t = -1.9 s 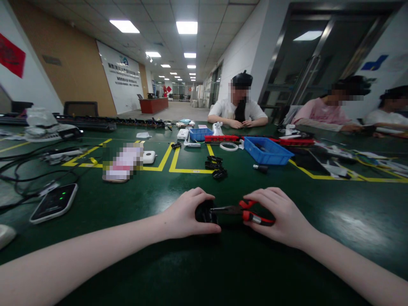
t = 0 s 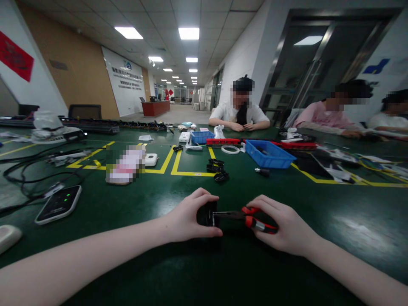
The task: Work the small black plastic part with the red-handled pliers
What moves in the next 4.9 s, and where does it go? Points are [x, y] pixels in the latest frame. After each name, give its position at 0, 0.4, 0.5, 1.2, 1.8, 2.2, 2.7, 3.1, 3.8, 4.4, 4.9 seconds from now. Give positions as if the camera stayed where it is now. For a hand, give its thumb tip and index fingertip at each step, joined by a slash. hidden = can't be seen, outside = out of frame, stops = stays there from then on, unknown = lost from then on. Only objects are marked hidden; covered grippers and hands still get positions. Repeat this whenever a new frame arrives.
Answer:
left hand: [222, 236]/[222, 199] [221, 240]/[224, 201] [220, 244]/[225, 201] [222, 245]/[220, 206] [221, 238]/[218, 204] [222, 238]/[219, 203] [222, 236]/[219, 202] [223, 236]/[219, 202] [222, 236]/[221, 202] [222, 237]/[222, 203] [221, 240]/[224, 201]
right hand: [255, 224]/[247, 210] [256, 224]/[247, 210] [256, 226]/[247, 211] [256, 225]/[246, 211] [256, 222]/[248, 207] [256, 220]/[248, 205] [255, 220]/[248, 203] [255, 220]/[248, 204] [256, 223]/[247, 208] [255, 218]/[248, 200] [256, 224]/[246, 210]

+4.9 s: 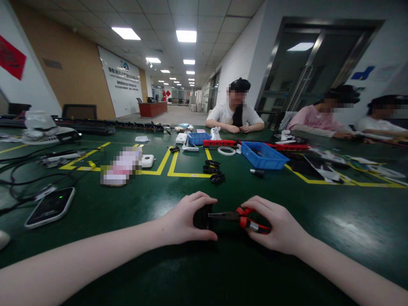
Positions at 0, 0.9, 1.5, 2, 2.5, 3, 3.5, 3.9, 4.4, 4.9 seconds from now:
left hand: [217, 240]/[219, 201] [216, 243]/[220, 206] [218, 238]/[219, 206] [218, 237]/[219, 206] [218, 242]/[220, 207] stops

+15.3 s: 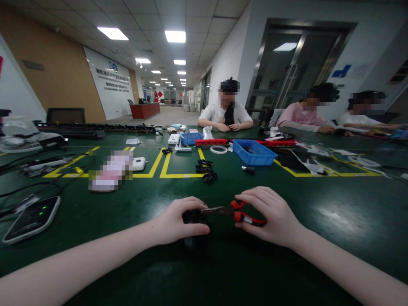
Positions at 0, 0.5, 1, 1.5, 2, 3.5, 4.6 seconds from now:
left hand: [209, 230]/[212, 214] [208, 229]/[212, 211] [208, 231]/[213, 211] [209, 231]/[213, 212] [209, 231]/[213, 212] [208, 230]/[213, 211] [201, 221]/[206, 200]

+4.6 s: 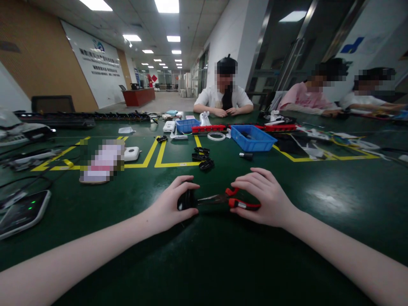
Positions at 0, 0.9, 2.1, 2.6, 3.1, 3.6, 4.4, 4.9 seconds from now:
red-handled needle-nose pliers: [228, 200] [233, 188] [227, 195] [225, 196] [224, 197] [224, 198] [228, 195] [222, 195]
small black plastic part: [187, 201] [186, 193] [189, 201] [189, 199] [191, 199] [191, 199] [187, 187] [172, 170]
left hand: [197, 210]/[202, 189] [189, 202]/[196, 187] [185, 207]/[185, 202] [186, 208]/[184, 203] [189, 206]/[188, 200] [190, 205]/[190, 200] [185, 180]/[190, 183] [174, 173]/[176, 172]
right hand: [233, 206]/[232, 187] [239, 194]/[235, 176] [232, 200]/[229, 183] [231, 200]/[228, 182] [230, 203]/[226, 183] [231, 203]/[225, 185] [234, 200]/[230, 182] [230, 200]/[224, 183]

